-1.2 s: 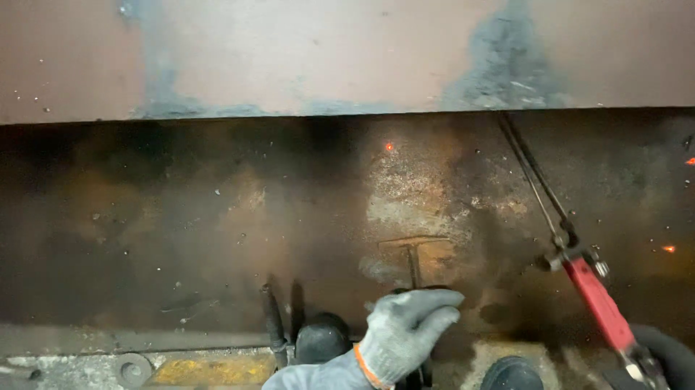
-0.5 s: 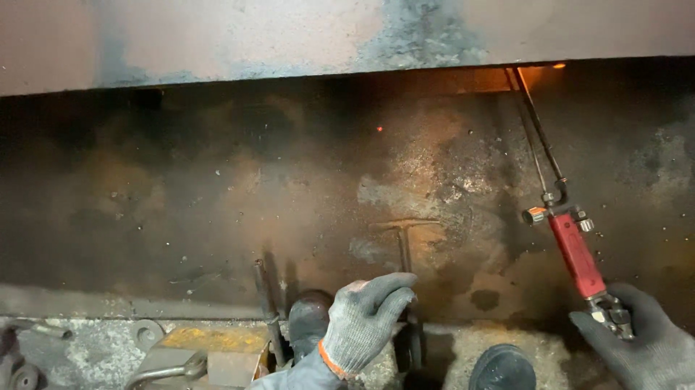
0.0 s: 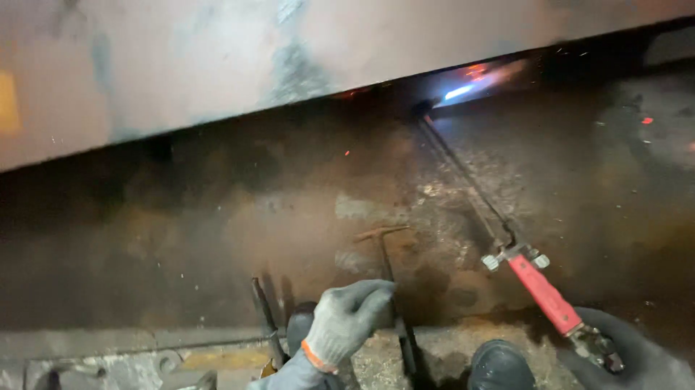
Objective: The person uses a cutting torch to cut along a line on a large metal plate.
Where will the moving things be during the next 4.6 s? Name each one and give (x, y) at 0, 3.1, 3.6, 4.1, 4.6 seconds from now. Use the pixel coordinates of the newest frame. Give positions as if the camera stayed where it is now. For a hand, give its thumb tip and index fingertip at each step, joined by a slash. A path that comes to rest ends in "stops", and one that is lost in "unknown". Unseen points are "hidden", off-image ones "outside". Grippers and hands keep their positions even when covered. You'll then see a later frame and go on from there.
red-handled cutting torch: (519, 260) hidden hidden (513, 285) (581, 212)
left hand: (384, 294)/(387, 284) (608, 274)/(560, 277) (601, 306)/(550, 301) (624, 345)/(586, 325) (639, 347)/(597, 326)

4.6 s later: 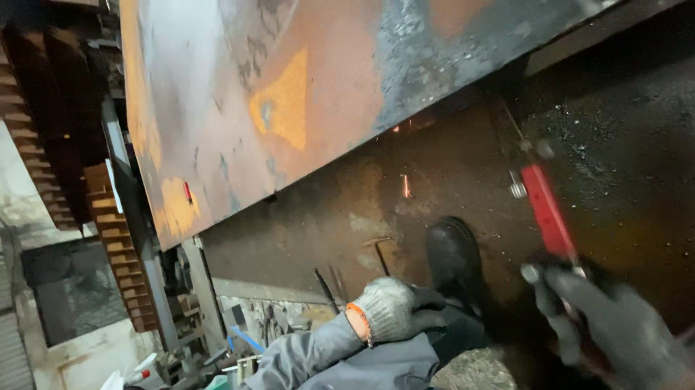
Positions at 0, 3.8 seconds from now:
left hand: (440, 325)/(438, 305) (425, 306)/(400, 302)

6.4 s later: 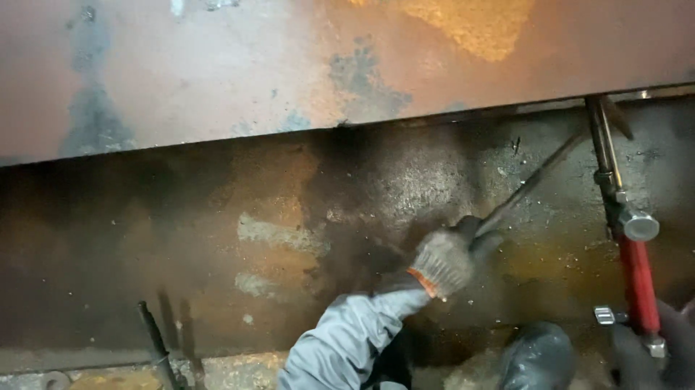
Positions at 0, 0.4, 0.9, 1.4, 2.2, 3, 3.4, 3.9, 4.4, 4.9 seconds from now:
red-handled cutting torch: hidden hidden (514, 224) (490, 225) (502, 220) stops
chipping hammer: (538, 177) (473, 149) (444, 218) hidden hidden hidden hidden hidden hidden hidden
left hand: (488, 248)/(467, 244) (464, 201)/(454, 211) (440, 290)/(430, 277) (472, 213)/(473, 199) (483, 211)/(483, 205) (479, 216)/(485, 198) (478, 218)/(487, 203) (479, 221)/(487, 205) (482, 219)/(489, 204) (485, 218)/(494, 202)

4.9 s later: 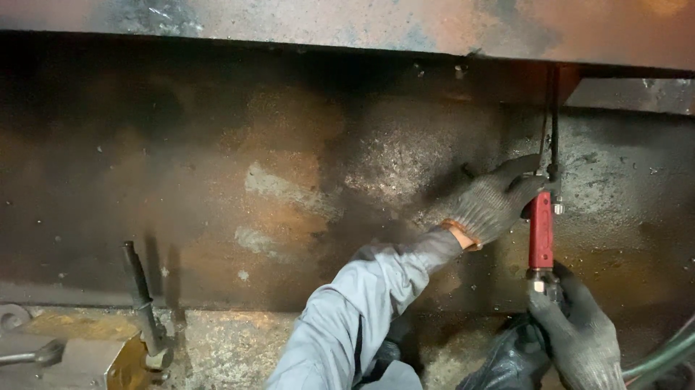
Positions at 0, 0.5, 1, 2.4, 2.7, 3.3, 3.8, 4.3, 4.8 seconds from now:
left hand: (526, 196)/(541, 180) (530, 193)/(542, 176) (529, 187)/(537, 175) (538, 188)/(537, 182) (544, 193)/(543, 179) (540, 193)/(539, 179) stops
right hand: (532, 289)/(559, 269) (536, 289)/(561, 273) (524, 299)/(537, 276) unknown

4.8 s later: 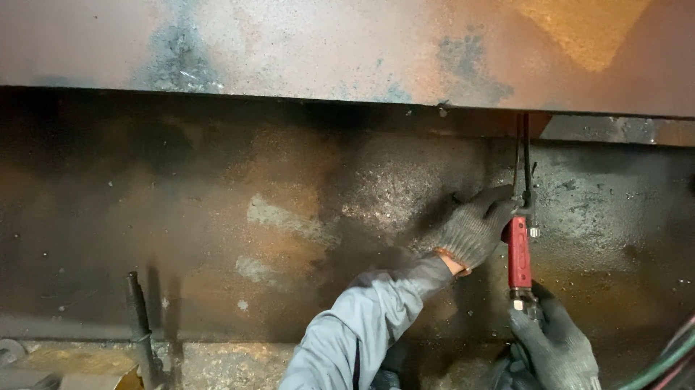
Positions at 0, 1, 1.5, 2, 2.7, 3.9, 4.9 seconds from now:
left hand: (512, 210)/(509, 193) (509, 212)/(510, 199) (509, 206)/(507, 196) (509, 212)/(510, 198) (506, 219)/(514, 207) (507, 216)/(519, 203) (512, 218)/(525, 206)

